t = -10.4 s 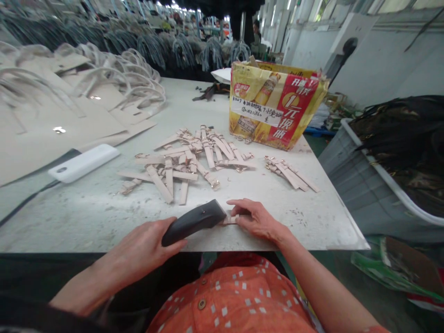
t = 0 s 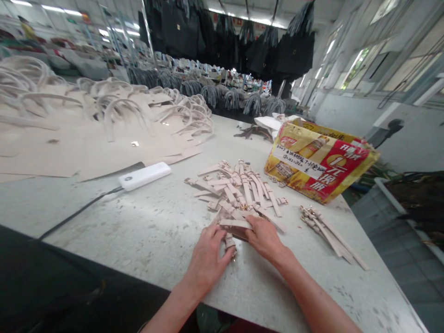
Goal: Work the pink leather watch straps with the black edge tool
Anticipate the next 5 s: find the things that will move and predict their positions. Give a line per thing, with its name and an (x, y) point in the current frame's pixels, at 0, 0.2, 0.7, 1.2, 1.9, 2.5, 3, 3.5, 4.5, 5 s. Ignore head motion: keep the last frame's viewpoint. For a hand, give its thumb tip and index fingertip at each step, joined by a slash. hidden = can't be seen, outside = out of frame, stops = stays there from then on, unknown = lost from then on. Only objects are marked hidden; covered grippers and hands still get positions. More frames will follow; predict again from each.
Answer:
bunch of pink leather straps: (232, 229) (231, 231) (235, 234) (237, 245) (247, 224) (232, 244) (226, 251) (226, 255) (225, 248) (224, 246)
left hand: (227, 246)/(229, 238) (233, 250)/(232, 239) (196, 259)/(208, 248) (234, 262)/(233, 237) unknown
right hand: (248, 230)/(244, 230) (249, 231)/(245, 231) (251, 224)/(255, 227) (234, 242)/(243, 245) (256, 223)/(261, 227) (233, 243)/(236, 244) (231, 252)/(229, 257) (241, 214)/(239, 215) (225, 210)/(215, 206) unknown

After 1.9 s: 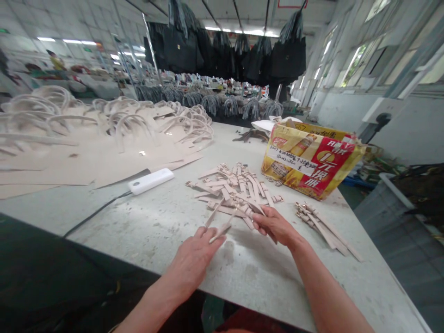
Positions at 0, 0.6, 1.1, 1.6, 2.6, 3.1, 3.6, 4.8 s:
bunch of pink leather straps: (239, 218) (228, 239) (222, 245) (223, 249) (222, 243) stops
right hand: (246, 216)/(254, 221) (230, 238)/(232, 239) (226, 245)/(225, 250) (237, 212)/(237, 213) (223, 208)/(214, 206) unknown

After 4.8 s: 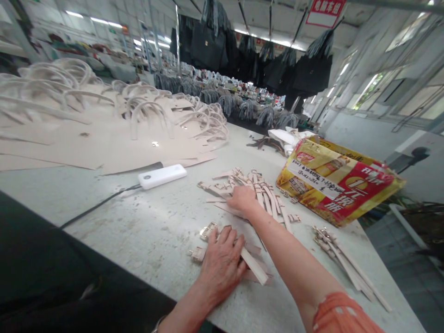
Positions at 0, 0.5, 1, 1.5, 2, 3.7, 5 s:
small bunch of pink leather straps: (228, 194) (255, 212) (260, 250) (253, 248) hidden hidden hidden
small bunch of pink leather straps: hidden hidden (232, 191) (232, 191) (232, 191) (230, 190) (248, 174)
left hand: (241, 255)/(243, 239) (241, 256)/(248, 232) (244, 252)/(252, 235) (249, 252)/(252, 232) (252, 253)/(247, 240) (252, 256)/(247, 243) (249, 253)/(247, 242)
right hand: (231, 200)/(234, 194) (250, 194)/(247, 184) (256, 259)/(252, 264) (261, 253)/(255, 262) (243, 211)/(236, 207) (228, 194)/(230, 191) (249, 186)/(246, 183)

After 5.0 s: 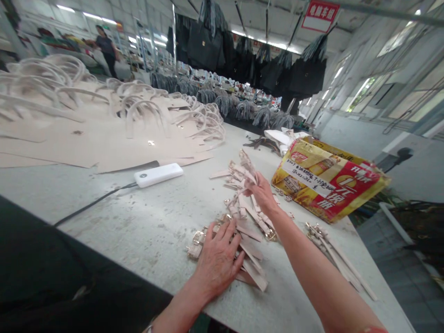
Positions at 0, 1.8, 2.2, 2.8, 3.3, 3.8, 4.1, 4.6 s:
bunch of pink leather straps: (229, 252) (231, 249) (230, 248) (230, 246) (230, 244) stops
small bunch of pink leather straps: (243, 173) (244, 184) (244, 181) (252, 218) (250, 228) hidden hidden hidden
pink leather strap with buckle: hidden (290, 230) (290, 230) (290, 230) (286, 229) (283, 228) (281, 222) (277, 219)
left hand: (244, 249)/(242, 239) (242, 240)/(246, 231) (243, 239)/(246, 231) (242, 239)/(245, 230) (241, 239)/(246, 228) (246, 239)/(252, 228) (251, 237)/(251, 229) (251, 237)/(250, 228)
right hand: (244, 184)/(242, 182) (244, 207)/(236, 206) (254, 194)/(246, 188) (257, 217)/(248, 219) (241, 212)/(244, 211) (271, 225)/(257, 220) (270, 225)/(261, 214) (276, 221)/(265, 219)

